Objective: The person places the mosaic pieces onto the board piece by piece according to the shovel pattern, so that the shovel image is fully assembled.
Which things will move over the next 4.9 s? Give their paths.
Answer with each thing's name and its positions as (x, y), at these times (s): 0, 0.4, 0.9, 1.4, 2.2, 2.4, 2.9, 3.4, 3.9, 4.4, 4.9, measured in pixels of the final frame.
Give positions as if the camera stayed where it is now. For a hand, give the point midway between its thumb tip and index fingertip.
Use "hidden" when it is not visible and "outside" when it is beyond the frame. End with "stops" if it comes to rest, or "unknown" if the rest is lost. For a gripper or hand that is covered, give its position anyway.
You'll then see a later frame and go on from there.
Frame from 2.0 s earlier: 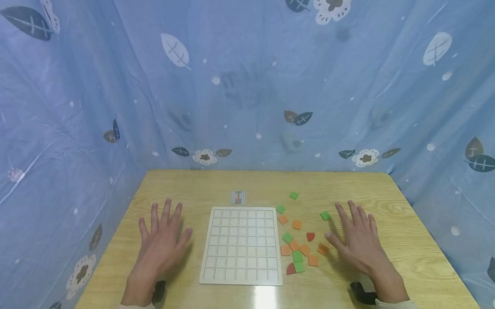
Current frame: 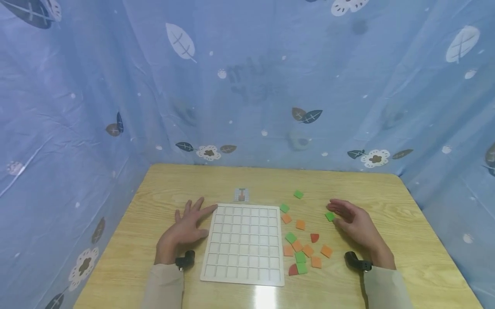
green square tile: (329, 216) (330, 217) (329, 215) (328, 215) (315, 202) (305, 200) (285, 198) (270, 197) (255, 198) (244, 202) (238, 208)
right hand: (334, 212) (334, 213) (333, 212) (333, 212) (321, 200) (311, 198) (290, 197) (274, 196) (259, 196) (248, 200) (240, 207)

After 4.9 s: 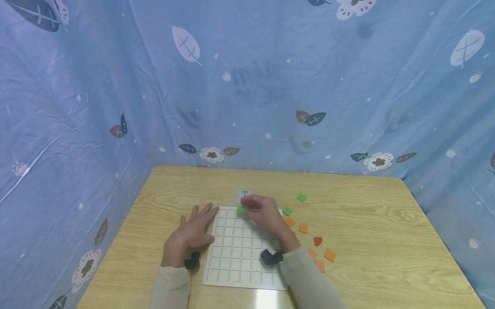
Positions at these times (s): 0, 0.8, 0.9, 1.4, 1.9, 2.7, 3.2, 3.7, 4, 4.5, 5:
right hand: (243, 209) (240, 213) (240, 213) (242, 211) (262, 205) (302, 195) (299, 194) (306, 197) stops

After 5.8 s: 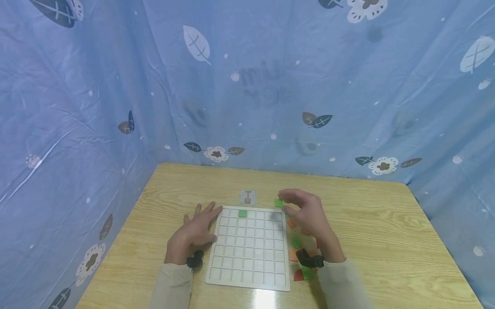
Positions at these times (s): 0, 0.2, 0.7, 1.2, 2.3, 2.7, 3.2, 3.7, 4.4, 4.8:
green square tile: (278, 203) (272, 203) (259, 207) (254, 211) stops
right hand: (282, 202) (276, 202) (262, 204) (256, 210) (253, 212) (254, 211) (272, 208) (298, 212) (309, 215) (302, 212)

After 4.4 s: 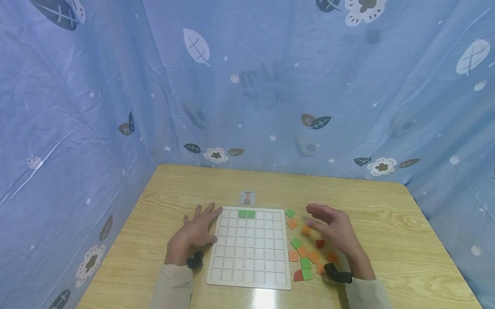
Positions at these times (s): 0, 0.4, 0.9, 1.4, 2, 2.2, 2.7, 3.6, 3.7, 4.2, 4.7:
green square tile: (290, 213) (290, 213) (290, 213) (290, 213) (290, 212) (291, 212) (290, 212) (292, 213) (292, 213) (287, 210) (274, 208)
right hand: (309, 215) (302, 212) (296, 213) (293, 212) (294, 212) (294, 212) (295, 212) (296, 211) (297, 211) (291, 208) (278, 207)

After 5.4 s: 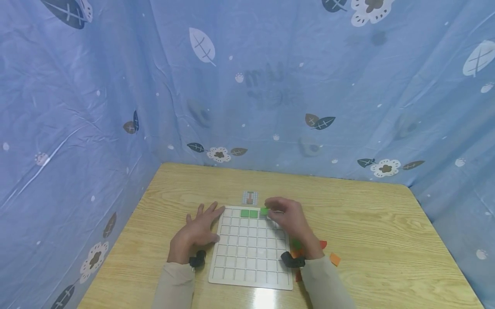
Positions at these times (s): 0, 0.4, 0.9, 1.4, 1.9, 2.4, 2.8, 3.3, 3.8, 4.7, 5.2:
right hand: (268, 210) (266, 212) (264, 213) (264, 213) (264, 214) (270, 214) (291, 225) (323, 244) (342, 254) (338, 260) (339, 259)

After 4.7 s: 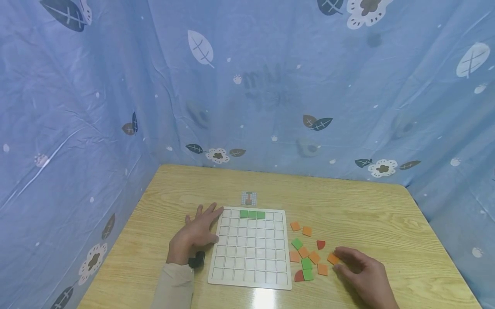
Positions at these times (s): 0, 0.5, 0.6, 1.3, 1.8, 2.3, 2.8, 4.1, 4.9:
orange square tile: (333, 259) (333, 258) (333, 258) (333, 243) (316, 224) (295, 211) (279, 206) (258, 216) (252, 222)
right hand: (337, 260) (337, 259) (337, 258) (338, 244) (321, 224) (300, 212) (282, 206) (260, 217) (255, 222)

